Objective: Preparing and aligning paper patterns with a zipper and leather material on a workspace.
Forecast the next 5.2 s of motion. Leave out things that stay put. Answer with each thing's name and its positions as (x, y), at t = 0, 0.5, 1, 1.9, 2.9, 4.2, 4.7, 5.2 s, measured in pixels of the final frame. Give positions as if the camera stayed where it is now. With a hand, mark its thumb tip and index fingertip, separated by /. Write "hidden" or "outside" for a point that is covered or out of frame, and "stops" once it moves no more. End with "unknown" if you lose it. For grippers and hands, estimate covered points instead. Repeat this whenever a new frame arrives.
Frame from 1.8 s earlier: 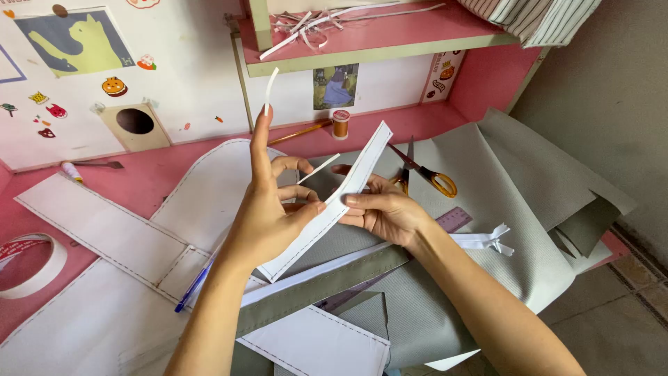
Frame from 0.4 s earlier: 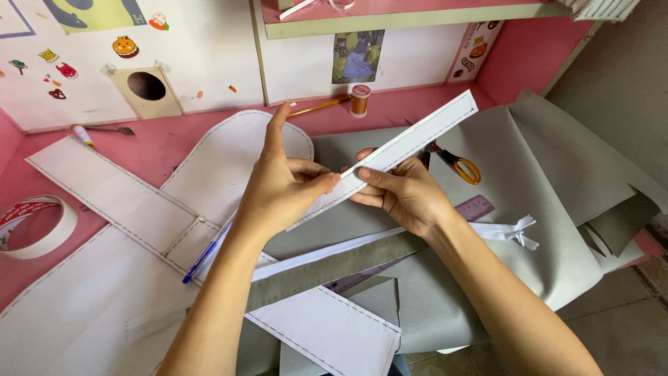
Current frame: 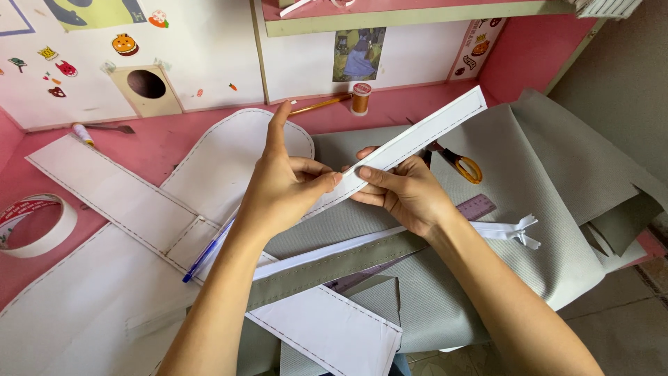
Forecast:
narrow white paper pattern strip: (380, 164) (381, 163) (383, 162) (385, 160) (384, 159) (389, 155) (389, 155) (394, 152)
thin white double-sided tape strip: (293, 102) (297, 105) (303, 108) (305, 110) (306, 119) (294, 111) (297, 111) (316, 122)
left hand: (337, 177)/(289, 103) (335, 175)/(292, 106) (338, 174)/(300, 111) (337, 175)/(301, 113) (333, 180)/(300, 122) (333, 184)/(290, 115) (332, 180)/(291, 115) (339, 163)/(309, 122)
right hand: (364, 173)/(359, 157) (365, 172)/(358, 156) (365, 172)/(360, 156) (365, 169)/(356, 159) (360, 164)/(354, 161) (367, 159)/(361, 157) (369, 160)/(363, 156) (377, 153)/(372, 148)

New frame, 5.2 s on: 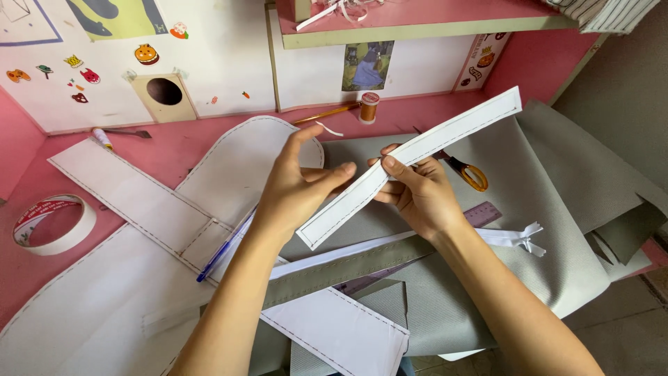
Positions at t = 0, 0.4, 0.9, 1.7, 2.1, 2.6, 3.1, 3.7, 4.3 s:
narrow white paper pattern strip: (402, 159) (405, 156) (405, 158) (398, 158) (398, 162) (400, 159) (392, 164) (387, 169) (386, 171)
thin white double-sided tape strip: (329, 129) (342, 138) (346, 149) (335, 152) (339, 148) (347, 163) (357, 179) (358, 191) (356, 193)
left hand: (350, 169)/(321, 130) (348, 191)/(340, 141) (354, 191)/(336, 151) (344, 152)/(326, 151) (359, 158)/(310, 116) (359, 171)/(351, 163) (358, 191)/(353, 174) (358, 201)/(339, 170) (353, 202)/(337, 169)
right hand: (386, 160)/(381, 155) (389, 155)/(384, 152) (378, 164)/(376, 156) (377, 167)/(372, 151) (366, 178)/(363, 158) (369, 176)/(368, 159) (359, 184)/(351, 178) (359, 189)/(350, 186) (359, 191)/(349, 188)

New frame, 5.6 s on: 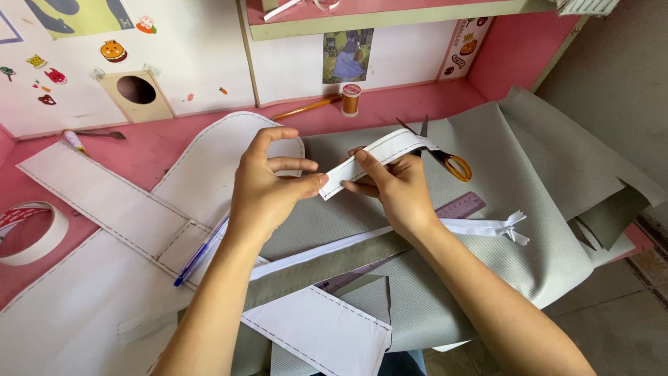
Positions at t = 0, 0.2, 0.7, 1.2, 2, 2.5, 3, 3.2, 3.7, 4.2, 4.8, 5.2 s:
narrow white paper pattern strip: (384, 151) (384, 151) (382, 153) (379, 155) (369, 159) (378, 155) (376, 154) (369, 158) (372, 157) (375, 153) (374, 156) (372, 159)
left hand: (320, 179)/(299, 136) (320, 178)/(300, 136) (318, 180)/(305, 139) (315, 183)/(305, 145) (304, 161)/(296, 150) (331, 178)/(329, 177) (327, 210)/(332, 186) (333, 176)/(329, 179) (328, 202)/(340, 186) (336, 197)/(343, 182) (330, 188)/(337, 191) (334, 199)/(348, 192)
right hand: (358, 154)/(350, 155) (357, 153)/(350, 155) (356, 155)/(349, 155) (351, 155)/(344, 157) (340, 168)/(333, 170) (350, 161)/(345, 163) (352, 163)/(347, 163) (343, 166)/(340, 169) (354, 157)/(341, 167) (360, 148)/(349, 154) (353, 156)/(344, 163) (359, 154)/(352, 161)

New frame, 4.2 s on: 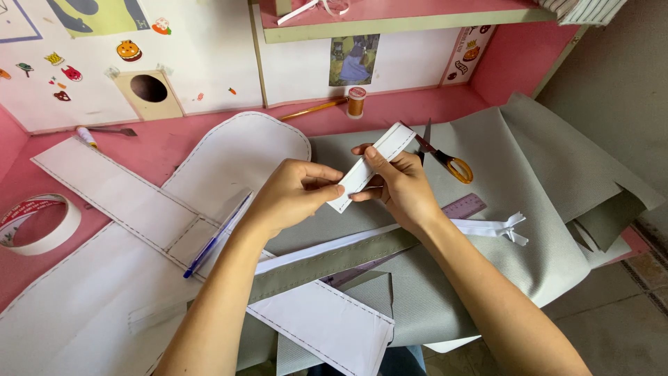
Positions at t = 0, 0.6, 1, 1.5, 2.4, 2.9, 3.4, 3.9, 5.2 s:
narrow white paper pattern strip: (380, 154) (379, 156) (377, 159) (368, 171) (265, 188) (269, 179) (285, 160) (283, 161) (281, 196)
left hand: (342, 195)/(349, 181) (335, 187)/(342, 190) (339, 197)/(353, 190) (257, 195)/(283, 198) (322, 159)/(334, 153) (326, 160)/(333, 157) (349, 177)/(361, 177) (346, 179)/(354, 181) (251, 139)/(254, 150)
right hand: (366, 149)/(354, 154) (359, 156)/(350, 163) (364, 154)/(357, 161) (423, 132)/(415, 125) (359, 161)/(353, 159) (368, 160)/(363, 157) (354, 173)/(348, 169) (352, 178)/(347, 173) (369, 154)/(366, 151)

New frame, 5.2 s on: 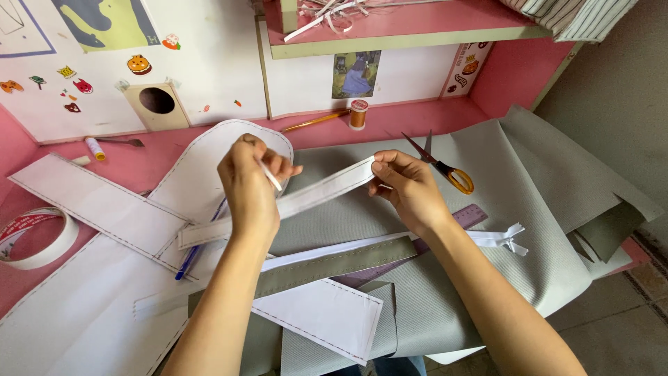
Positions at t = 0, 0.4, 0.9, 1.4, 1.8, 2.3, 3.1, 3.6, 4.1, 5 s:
narrow white paper pattern strip: (286, 205) (304, 202) (314, 205) (329, 201) (330, 184) (349, 177) (345, 205) (348, 198) (353, 182) (359, 181)
white tape backing scraps: (270, 175) (273, 189) (313, 186) hidden hidden hidden (259, 178) (293, 184) (322, 189) (319, 188)
left hand: (259, 149)/(262, 160) (286, 150)/(274, 160) (327, 188)/(331, 186) (345, 185)/(354, 184) (340, 178)/(347, 178) (342, 187)/(354, 178) (246, 132)/(246, 158) (304, 153)/(311, 159) (336, 185)/(340, 182) (344, 186)/(351, 182)
right hand: (373, 164)/(369, 162) (382, 157)/(378, 156) (387, 152)/(383, 149) (359, 175)/(359, 167) (359, 176)/(361, 168) (355, 178)/(360, 168) (381, 160)/(387, 149) (391, 155)/(396, 144) (373, 162)/(379, 152) (361, 174)/(366, 165)

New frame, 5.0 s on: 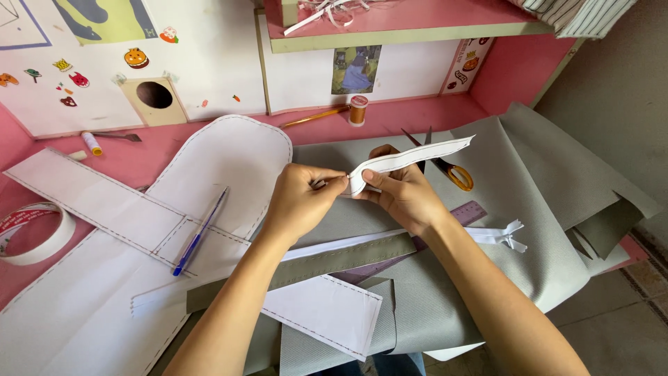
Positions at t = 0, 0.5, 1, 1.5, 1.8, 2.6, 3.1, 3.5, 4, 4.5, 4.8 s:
narrow white paper pattern strip: (358, 178) (356, 173) (365, 159) (368, 161) (360, 172) (364, 174) (363, 172) (362, 179) (362, 177) (365, 172) (365, 170)
white tape backing scraps: (318, 185) (315, 173) (265, 174) hidden hidden hidden hidden hidden hidden hidden hidden
left hand: (343, 183)/(350, 179) (333, 170)/(341, 168) (244, 120)/(242, 155) (331, 173)/(334, 174) (337, 176)/(341, 174) (343, 178)/(351, 171) (342, 178)/(352, 169) (344, 182)/(346, 175) (347, 180)/(349, 175) stops
right hand: (360, 170)/(365, 162) (364, 167)/(364, 165) (394, 152)/(391, 153) (397, 147)/(391, 148) (362, 171)/(361, 160) (359, 176)/(356, 170) (365, 170)/(362, 166) (357, 182)/(358, 168) (358, 178)/(360, 165) (354, 179)/(357, 173) (355, 176)/(358, 171)

